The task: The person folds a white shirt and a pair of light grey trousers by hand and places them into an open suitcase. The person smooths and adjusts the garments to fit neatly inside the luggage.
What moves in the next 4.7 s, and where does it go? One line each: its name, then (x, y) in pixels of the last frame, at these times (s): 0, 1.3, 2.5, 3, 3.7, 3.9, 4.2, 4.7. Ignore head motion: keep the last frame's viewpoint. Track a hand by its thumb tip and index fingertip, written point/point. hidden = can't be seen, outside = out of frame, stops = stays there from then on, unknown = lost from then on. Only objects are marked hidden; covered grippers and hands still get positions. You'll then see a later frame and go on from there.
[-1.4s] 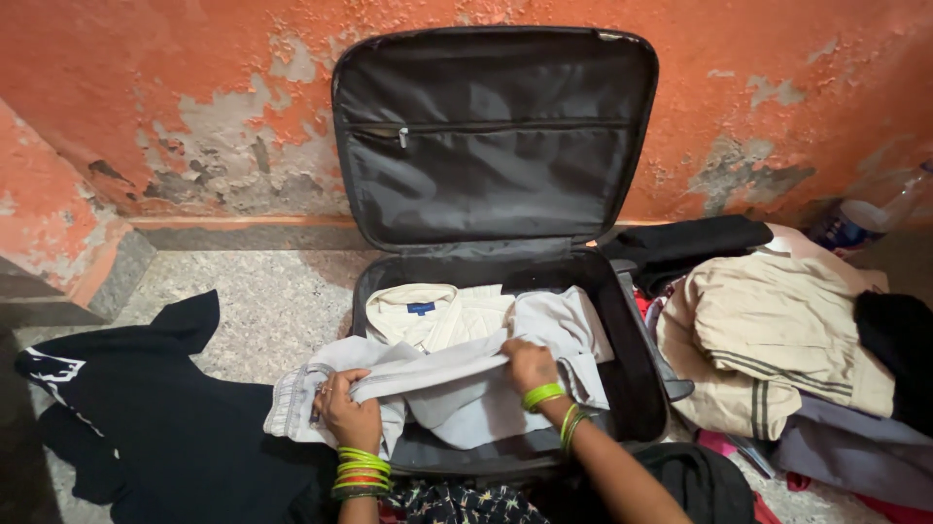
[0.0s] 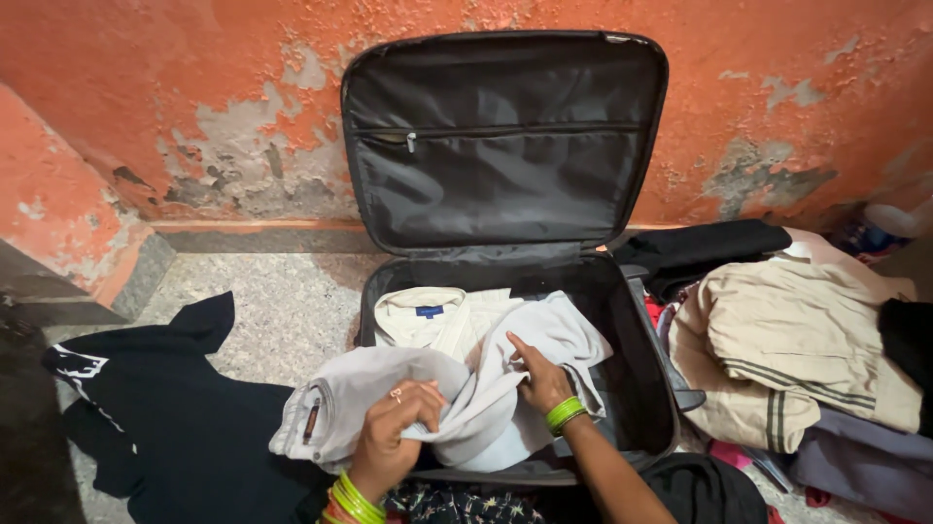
light grey trousers: (452, 390) (444, 365) (429, 390) (402, 405) stops
left hand: (418, 423)/(430, 426) (316, 365)/(316, 352) (424, 384)/(426, 367) (499, 393)/(492, 358) (478, 370)/(482, 377) (494, 372)/(491, 363) (509, 371)/(508, 340) (511, 362)/(518, 346)
right hand: (524, 382)/(510, 335) (575, 336)/(573, 320) (557, 353)/(552, 342) (517, 379)/(513, 349) (532, 387)/(525, 380) (537, 370)/(531, 366) (526, 372)/(522, 368) (522, 386)/(531, 375)

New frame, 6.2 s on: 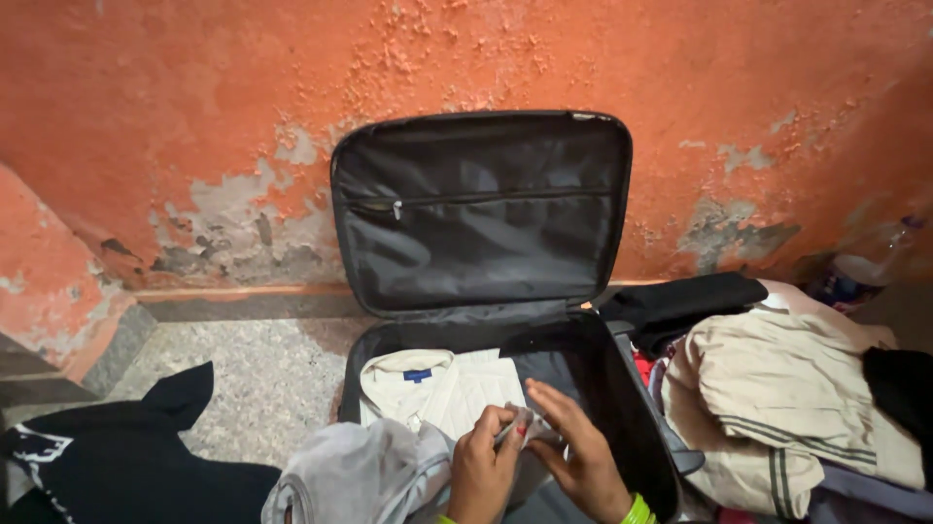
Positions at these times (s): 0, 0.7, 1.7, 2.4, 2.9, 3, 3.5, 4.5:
light grey trousers: (401, 466) (500, 422) (558, 420) (555, 411) (551, 402) (552, 402) (540, 456) (486, 426)
left hand: (523, 426)/(517, 420) (516, 448)/(506, 428) (540, 426)/(530, 407) (532, 434)/(523, 436) (467, 413)/(469, 403) (475, 416)/(477, 408) (540, 436)/(535, 426) (458, 481)/(461, 451)
right hand: (533, 443)/(534, 383) (675, 339)/(672, 315) (788, 299)/(787, 296) (802, 281)/(807, 274) (798, 279)/(812, 278) (794, 282)/(805, 280) (722, 328)/(719, 309) (643, 364)/(636, 341)

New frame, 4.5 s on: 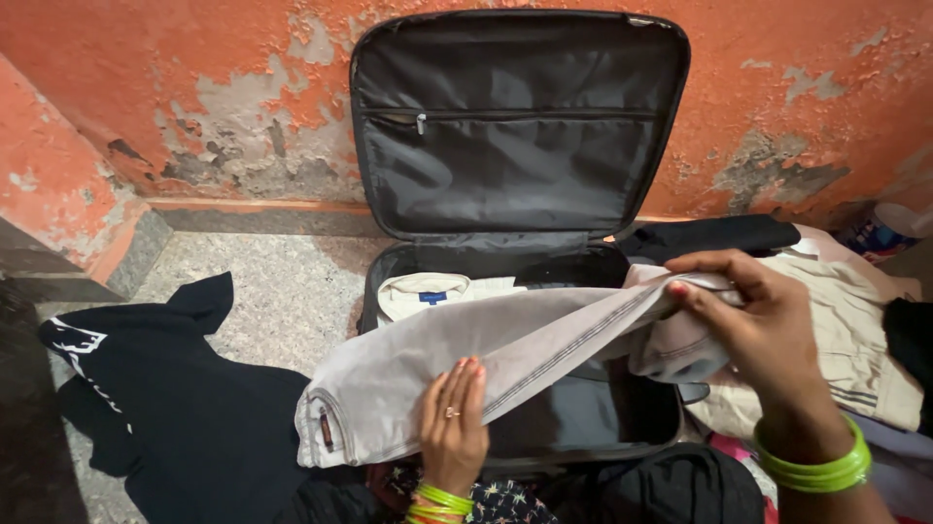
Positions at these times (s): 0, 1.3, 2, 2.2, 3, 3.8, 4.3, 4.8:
light grey trousers: (503, 346) (545, 340) (561, 219) (543, 285) (500, 327) (534, 337) (545, 337) (534, 345)
left hand: (470, 395)/(475, 369) (378, 388)/(402, 371) (368, 226)/(389, 200) (423, 345)/(440, 331) (581, 371)/(565, 304) (722, 355)/(702, 293) (526, 358)/(512, 336) (426, 341)/(371, 320)
right hand: (679, 292)/(674, 267) (754, 255)/(758, 243) (812, 207)/(816, 195) (760, 296)/(754, 272) (653, 285)/(651, 247) (642, 322)/(628, 285) (690, 302)/(657, 273) (704, 311)/(670, 283)

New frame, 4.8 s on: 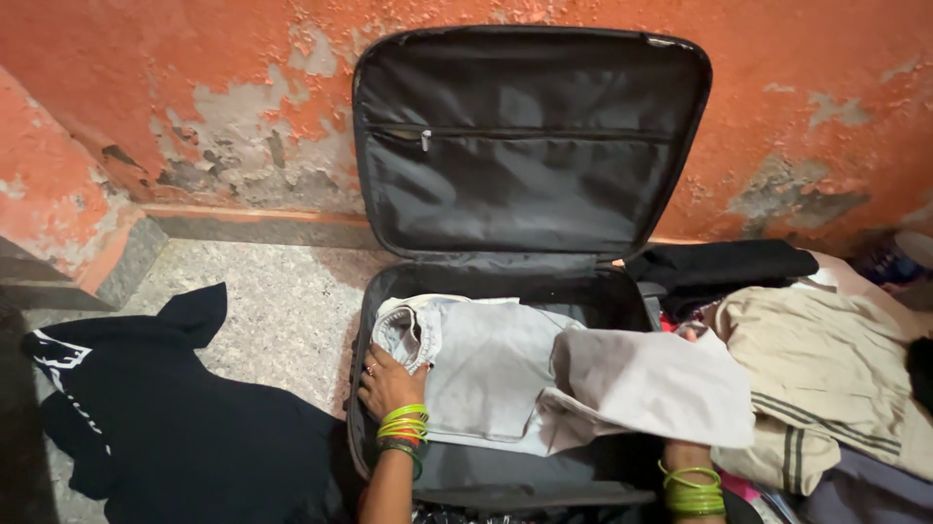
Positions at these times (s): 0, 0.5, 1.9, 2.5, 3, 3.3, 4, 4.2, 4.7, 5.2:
light grey trousers: (539, 376) (543, 375) (558, 387) (559, 387) (562, 391) (562, 391) (552, 383) (529, 362) (464, 374) (461, 372)
left hand: (427, 366)/(370, 343) (420, 362)/(384, 364) (509, 370)/(495, 360) (481, 373)/(463, 346) (417, 370)/(392, 370) (429, 367)/(408, 350) (418, 349)/(400, 333) (375, 331)/(358, 313) (354, 360)/(331, 336) (352, 372)/(334, 354)
right hand: (720, 348)/(684, 315) (720, 356)/(683, 324) (726, 360)/(687, 328) (729, 353)/(688, 322) (724, 346)/(682, 315) (726, 350)/(683, 318) (724, 339)/(682, 307) (702, 324)/(661, 296) (638, 351)/(628, 361) (435, 447)/(428, 416)

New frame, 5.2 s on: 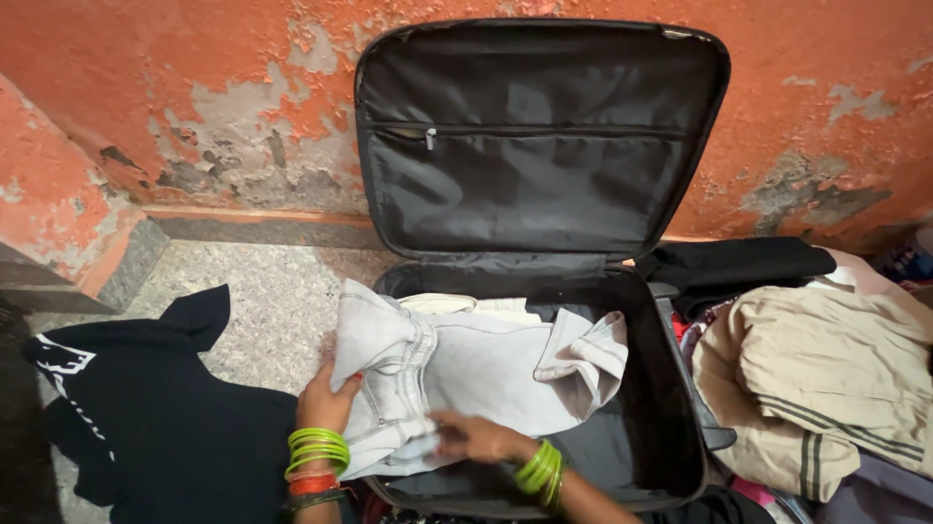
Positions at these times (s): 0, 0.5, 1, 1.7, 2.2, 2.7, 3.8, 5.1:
light grey trousers: (469, 376) (480, 368) (495, 371) (488, 369) (504, 365) (498, 366) (499, 364) (493, 381)
left hand: (359, 377)/(341, 358) (407, 374)/(380, 349) (488, 371)/(467, 342) (457, 383)/(422, 364) (448, 384)/(439, 394) (426, 349)/(425, 359) (458, 381)/(431, 385) (426, 389)/(398, 380)
right hand: (443, 453)/(436, 420) (493, 365)/(466, 358) (532, 361)/(504, 371) (512, 367)/(518, 343) (449, 453)/(455, 376) (459, 446)/(437, 426) (487, 404)/(484, 373) (609, 368)/(639, 365)

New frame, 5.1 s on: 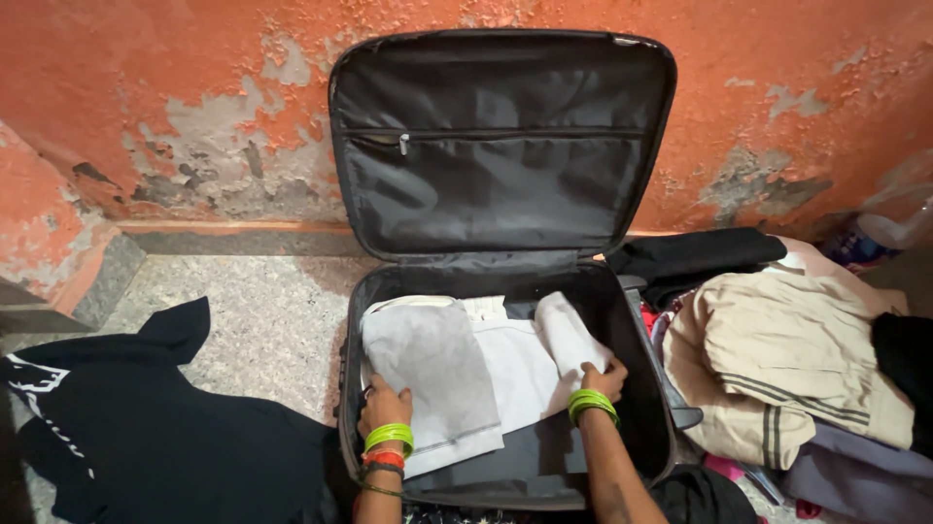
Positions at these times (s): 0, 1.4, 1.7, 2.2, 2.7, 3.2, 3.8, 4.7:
light grey trousers: (474, 378) (433, 369) (430, 374) (435, 371) (469, 387) stops
left hand: (408, 389)/(380, 382) (386, 370)/(380, 373) (361, 361)/(370, 373) (392, 377)/(378, 358) (410, 381)/(398, 358) (503, 439)/(513, 426) (508, 432)/(515, 430) (517, 452)/(515, 433)
right hand: (585, 360)/(613, 355) (449, 411)/(442, 382) (460, 398)/(465, 370) (475, 386)/(492, 387) (538, 391)/(544, 391) (536, 361)/(536, 333) (523, 343)/(522, 336) (531, 336)/(527, 340)

